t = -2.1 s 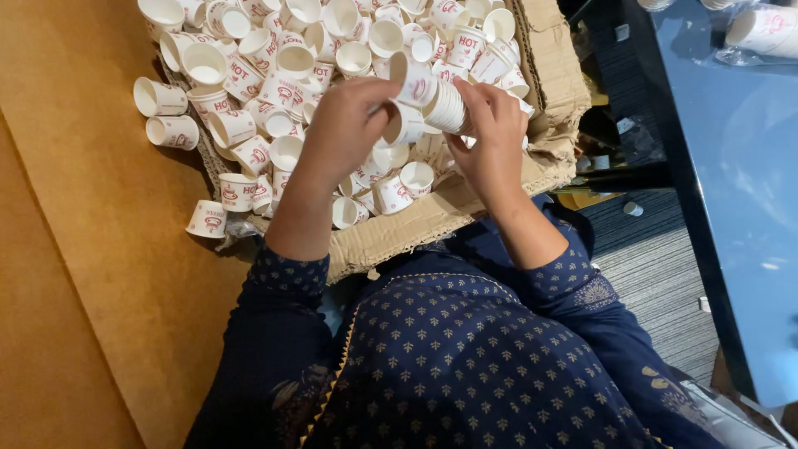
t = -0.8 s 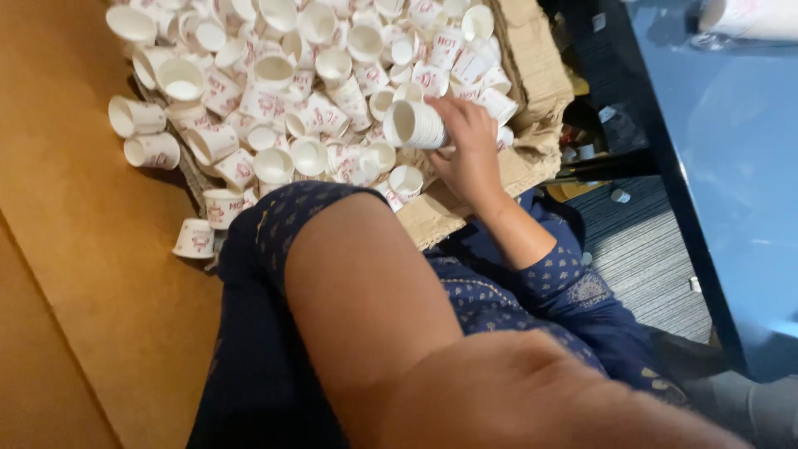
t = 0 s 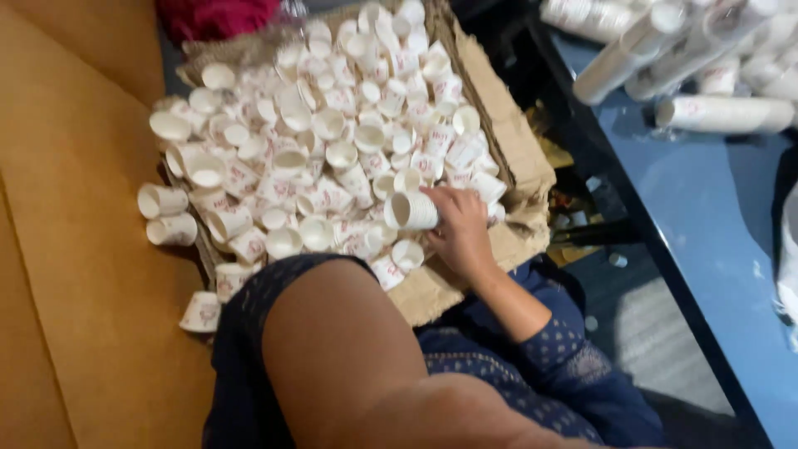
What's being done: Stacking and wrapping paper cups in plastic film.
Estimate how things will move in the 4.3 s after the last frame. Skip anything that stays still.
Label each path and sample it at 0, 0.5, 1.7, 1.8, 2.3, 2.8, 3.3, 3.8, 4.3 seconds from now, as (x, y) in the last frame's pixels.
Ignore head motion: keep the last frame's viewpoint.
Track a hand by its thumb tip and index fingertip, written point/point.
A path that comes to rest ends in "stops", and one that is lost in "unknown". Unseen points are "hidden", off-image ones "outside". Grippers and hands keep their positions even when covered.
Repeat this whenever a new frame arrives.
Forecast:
tall stack of paper cups: (415, 211) (409, 210) (440, 208) (438, 208) (411, 199) (422, 198) (422, 198) (405, 201) (404, 188)
white paper cup with red print: hidden hidden hidden hidden hidden (368, 174) (369, 171) (379, 189) hidden
left hand: (345, 225)/(336, 212) (458, 309)/(452, 291) (363, 168)/(366, 155) (354, 172)/(358, 154) (365, 188)/(365, 193) (363, 201)/(353, 182) (361, 200)/(365, 181) (385, 203)/(372, 158) (404, 203)/(381, 145)
right hand: (428, 233)/(424, 191) (423, 229)/(419, 190) (431, 221)/(444, 191) (429, 221)/(441, 191) (417, 228)/(418, 180) (419, 226)/(430, 186) (422, 225)/(432, 185) (422, 231)/(424, 187) (409, 230)/(438, 176)

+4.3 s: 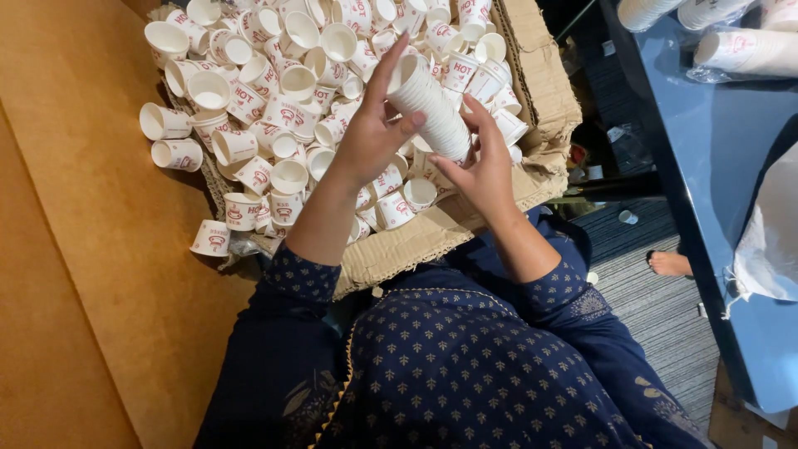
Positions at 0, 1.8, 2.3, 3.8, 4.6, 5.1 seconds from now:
tall stack of paper cups: (430, 109) (745, 369) outside outside outside outside
clear printed plastic sleeve: hidden hidden outside (732, 255) (716, 285) (733, 292)
right hand: (430, 159)/(470, 97) (649, 354)/outside (789, 422)/outside (773, 286)/outside (749, 292)/outside outside

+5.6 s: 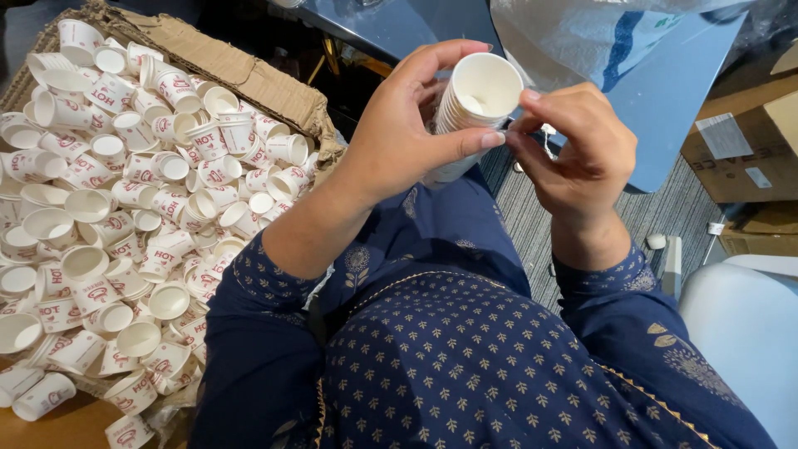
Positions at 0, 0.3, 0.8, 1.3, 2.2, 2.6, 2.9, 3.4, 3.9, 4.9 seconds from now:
tall stack of paper cups: (471, 115) (476, 118) (463, 120) (487, 169) (489, 158) (538, 162) (586, 207) (638, 259) (594, 300) (682, 218)
clear printed plastic sleeve: (464, 150) (497, 122) (473, 148) (492, 185) (485, 173) (528, 183) (579, 220) (636, 262) (600, 294) (678, 231)
left hand: (494, 147)/(480, 58) (457, 115)/(468, 65) (436, 138)/(431, 49) (480, 127)/(483, 85) (479, 96)/(511, 69) (543, 141)/(565, 103) (614, 144)/(623, 133) (729, 169)/(710, 176) (689, 188)/(682, 202) (674, 255)/(709, 247)
right hand: (501, 133)/(527, 93) (496, 140)/(515, 118) (497, 134)/(501, 127) (477, 94)/(494, 82) (536, 104)/(543, 86) (602, 151)/(648, 117) (637, 194)/(670, 173) (739, 247)/(744, 240) (692, 262)/(701, 257) (655, 253)/(681, 249)

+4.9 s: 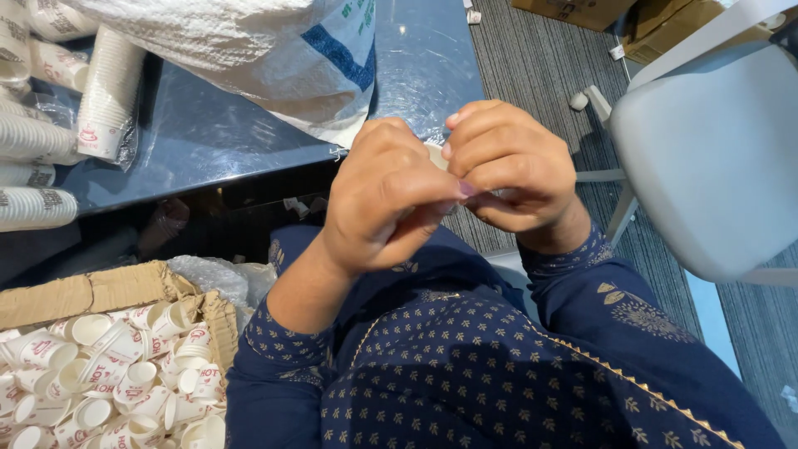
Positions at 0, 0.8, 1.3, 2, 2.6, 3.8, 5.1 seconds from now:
tall stack of paper cups: (436, 162) (463, 219) (435, 219) (470, 217) (492, 215) (456, 193) (381, 253)
clear printed plastic sleeve: (443, 175) (463, 213) (436, 222) (468, 211) (492, 215) (464, 200) (384, 259)
left hand: (457, 196)/(456, 185) (485, 218)/(474, 182) (449, 209)/(426, 194) (489, 268)/(472, 221) (494, 237)/(453, 219) (461, 181)/(439, 176) (291, 154)/(318, 156)
right hand: (454, 197)/(463, 183) (449, 200)/(472, 169) (452, 233)/(445, 213) (520, 262)/(471, 218) (504, 254)/(472, 207) (506, 170)/(522, 75) (346, 208)/(331, 159)

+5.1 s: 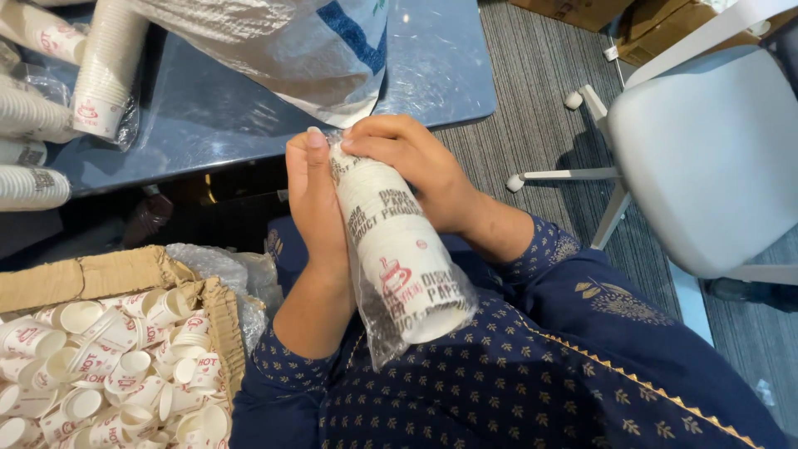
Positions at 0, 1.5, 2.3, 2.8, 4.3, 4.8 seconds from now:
tall stack of paper cups: (397, 243) (237, 91) (266, 23) stops
clear printed plastic sleeve: (399, 249) (237, 91) (266, 23) stops
left hand: (305, 140)/(331, 144) (266, 115)/(198, 100) (294, 104)/(219, 68) (194, 352)/(135, 345) (134, 379)/(122, 383) (123, 347)/(89, 347)

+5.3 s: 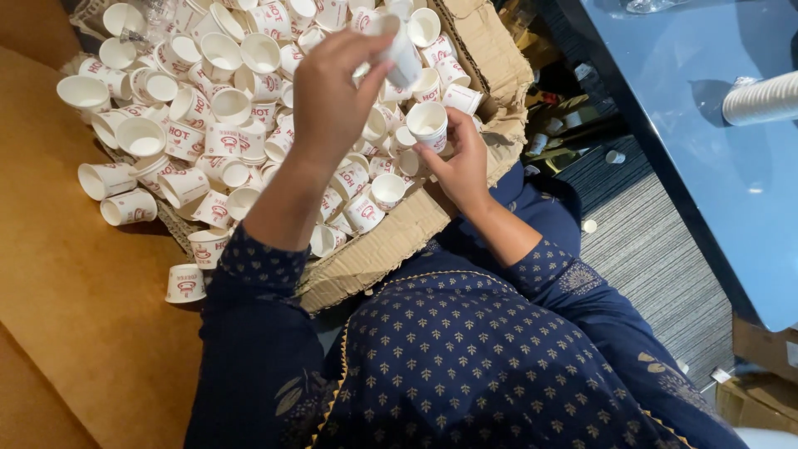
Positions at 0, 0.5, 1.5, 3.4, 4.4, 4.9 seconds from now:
short stack of paper cups: (428, 126) (422, 135) (420, 142) (406, 130) (409, 136) (405, 128)
few nested paper cups: (398, 52) (415, 128) hidden hidden hidden hidden
left hand: (394, 68)/(391, 44) (417, 153)/(426, 133) (375, 39)/(359, 15) unknown
right hand: (415, 147)/(436, 111) (416, 153)/(428, 119) (412, 163)/(427, 124) (405, 158)/(420, 118) stops

